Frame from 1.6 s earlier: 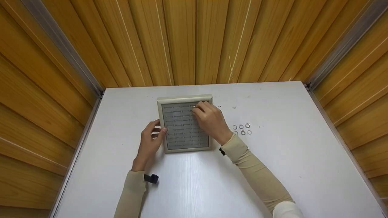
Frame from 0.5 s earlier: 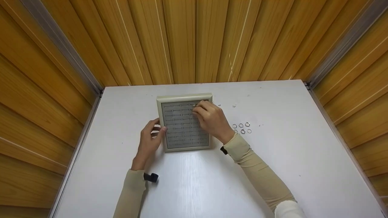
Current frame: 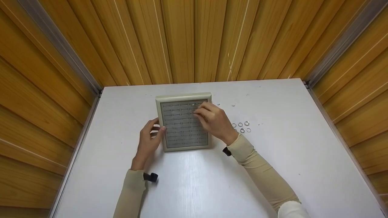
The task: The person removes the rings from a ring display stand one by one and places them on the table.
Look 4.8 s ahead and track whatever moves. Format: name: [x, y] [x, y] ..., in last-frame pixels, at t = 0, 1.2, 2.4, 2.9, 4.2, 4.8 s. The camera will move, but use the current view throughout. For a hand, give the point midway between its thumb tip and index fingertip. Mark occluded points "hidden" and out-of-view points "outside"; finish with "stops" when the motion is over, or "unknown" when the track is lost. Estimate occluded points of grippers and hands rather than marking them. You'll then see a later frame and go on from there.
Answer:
dark metal ring: [195, 113] [227, 121] [241, 131] [242, 135] hidden hidden
right hand: [197, 116] [230, 125] [244, 135] [245, 139] [228, 122] [214, 115]

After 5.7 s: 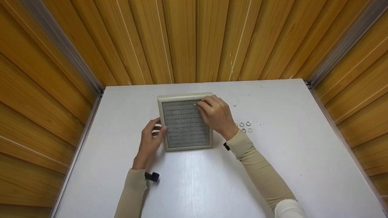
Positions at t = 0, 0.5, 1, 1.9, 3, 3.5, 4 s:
gold ring: [195, 105] [195, 105] [194, 105] [197, 107] [217, 116] [233, 119] [243, 124]
right hand: [201, 107] [199, 106] [198, 106] [201, 109] [222, 120] [238, 123] [248, 128]

